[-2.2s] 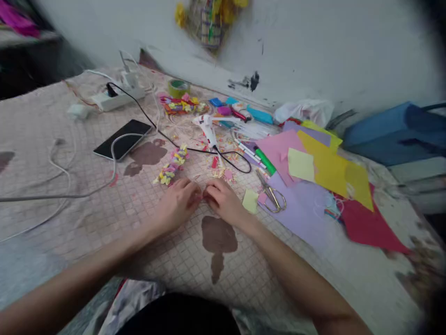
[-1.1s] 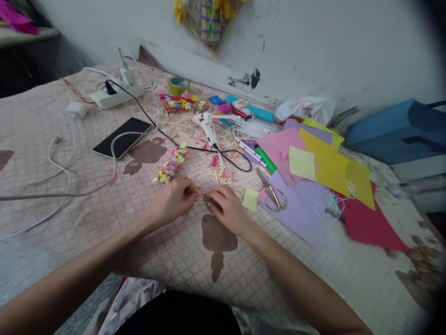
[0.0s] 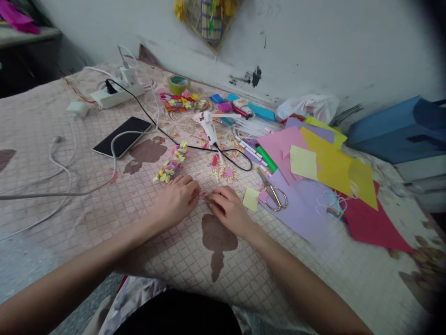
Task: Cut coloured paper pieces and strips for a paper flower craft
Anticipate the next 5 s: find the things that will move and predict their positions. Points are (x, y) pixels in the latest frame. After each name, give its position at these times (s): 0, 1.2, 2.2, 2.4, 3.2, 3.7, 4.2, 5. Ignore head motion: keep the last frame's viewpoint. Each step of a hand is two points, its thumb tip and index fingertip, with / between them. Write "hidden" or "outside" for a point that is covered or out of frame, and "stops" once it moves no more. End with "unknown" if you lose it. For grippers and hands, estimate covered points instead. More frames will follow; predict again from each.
small pink paper flower: (202, 195) (205, 196) (206, 194) (205, 191) (201, 193) (200, 189) (203, 192) (208, 188)
left hand: (199, 193)/(197, 195) (200, 192)/(199, 195) (199, 193)/(199, 195) (199, 192)/(199, 193) (196, 197)/(196, 200) (194, 198)/(192, 201) stops
right hand: (211, 205)/(204, 201) (210, 206)/(204, 205) (212, 200)/(208, 195) (207, 196)/(204, 194) (205, 197)/(202, 194) (206, 194)/(202, 195) (209, 193)/(206, 195) (212, 189)/(211, 191)

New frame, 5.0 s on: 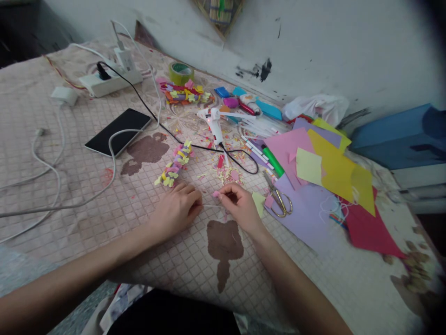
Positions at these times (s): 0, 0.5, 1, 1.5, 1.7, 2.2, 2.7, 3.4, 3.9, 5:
small pink paper flower: (215, 194) (223, 189) (220, 198) (216, 199) (215, 198) (215, 199) (219, 201) (218, 203) (220, 203) (216, 206)
white string with yellow paper tip: (210, 207) (207, 208) (209, 209) (211, 210) (210, 211) (213, 204) (218, 208) (224, 211) (226, 215) (222, 213)
left hand: (200, 205)/(198, 209) (209, 203)/(207, 202) (213, 205)/(208, 199) (215, 205)/(210, 197) (214, 204)/(209, 196) (212, 202)/(209, 196) (218, 204)/(216, 198) (218, 207)/(216, 195) (217, 208)/(216, 198) (216, 207)/(215, 200)
right hand: (220, 195)/(218, 197) (230, 193)/(227, 193) (226, 203)/(220, 200) (223, 205)/(217, 204) (221, 205)/(213, 203) (225, 204)/(223, 187) (226, 201)/(221, 203) (227, 203)/(222, 203) (226, 203)/(223, 205) (223, 210)/(213, 202)

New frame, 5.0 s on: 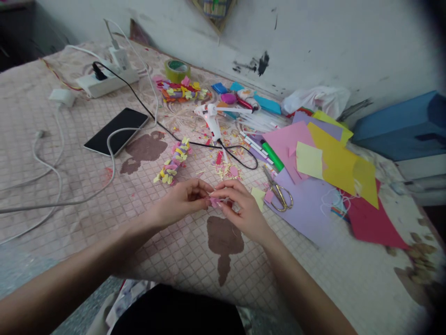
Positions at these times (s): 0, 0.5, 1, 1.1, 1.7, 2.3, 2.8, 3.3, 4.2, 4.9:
white string with yellow paper tip: (220, 208) (220, 209) (225, 217) (225, 217) (224, 215) (223, 214) (221, 214) (219, 215) stops

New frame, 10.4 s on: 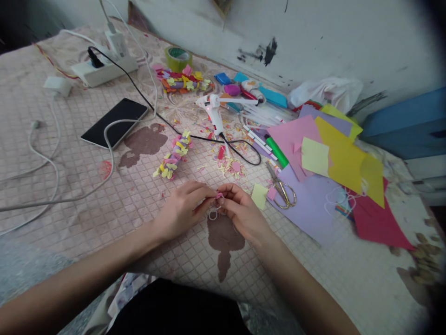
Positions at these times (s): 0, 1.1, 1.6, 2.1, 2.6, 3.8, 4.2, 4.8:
small pink paper flower: (220, 196) (210, 198) (205, 202) (203, 200) (203, 201) (180, 198) (187, 199) (189, 202)
white string with yellow paper tip: (214, 212) (221, 195) (210, 199) (207, 200) (212, 199) (196, 194) (196, 197) (180, 215)
left hand: (213, 199)/(219, 197) (199, 198)/(205, 190) (177, 204)/(179, 191) (157, 199)/(159, 192) (194, 208)/(192, 208) (171, 198)/(171, 198) (161, 201)/(160, 196) (148, 194)/(145, 194)
right hand: (218, 200)/(221, 192) (245, 191)/(241, 190) (232, 188)/(229, 191) (236, 190)/(231, 192) (237, 190)/(233, 189) (229, 186)/(223, 185) (234, 188)/(227, 182) (298, 179)/(291, 176)

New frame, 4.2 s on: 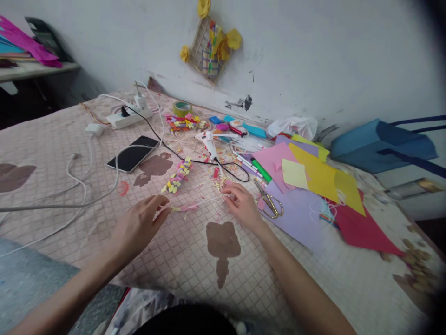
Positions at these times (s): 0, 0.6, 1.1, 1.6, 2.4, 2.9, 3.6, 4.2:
white string with yellow paper tip: (197, 204) (185, 216) stops
small pink paper square: (261, 205) (261, 205) (262, 205) (258, 204) (241, 213) stops
left hand: (169, 210)/(168, 207) (164, 197)/(161, 199) (250, 241)/(252, 244) (240, 227)/(246, 222) (244, 217)/(240, 215) (246, 221)/(240, 211) (243, 216)/(238, 214) (243, 216)/(236, 215)
right hand: (228, 198)/(221, 194) (276, 188)/(272, 187) (265, 206)/(264, 201) (261, 203)/(262, 203) (245, 213)/(245, 216) (246, 213)/(244, 217) (246, 212)/(244, 216) (244, 215)/(245, 219)

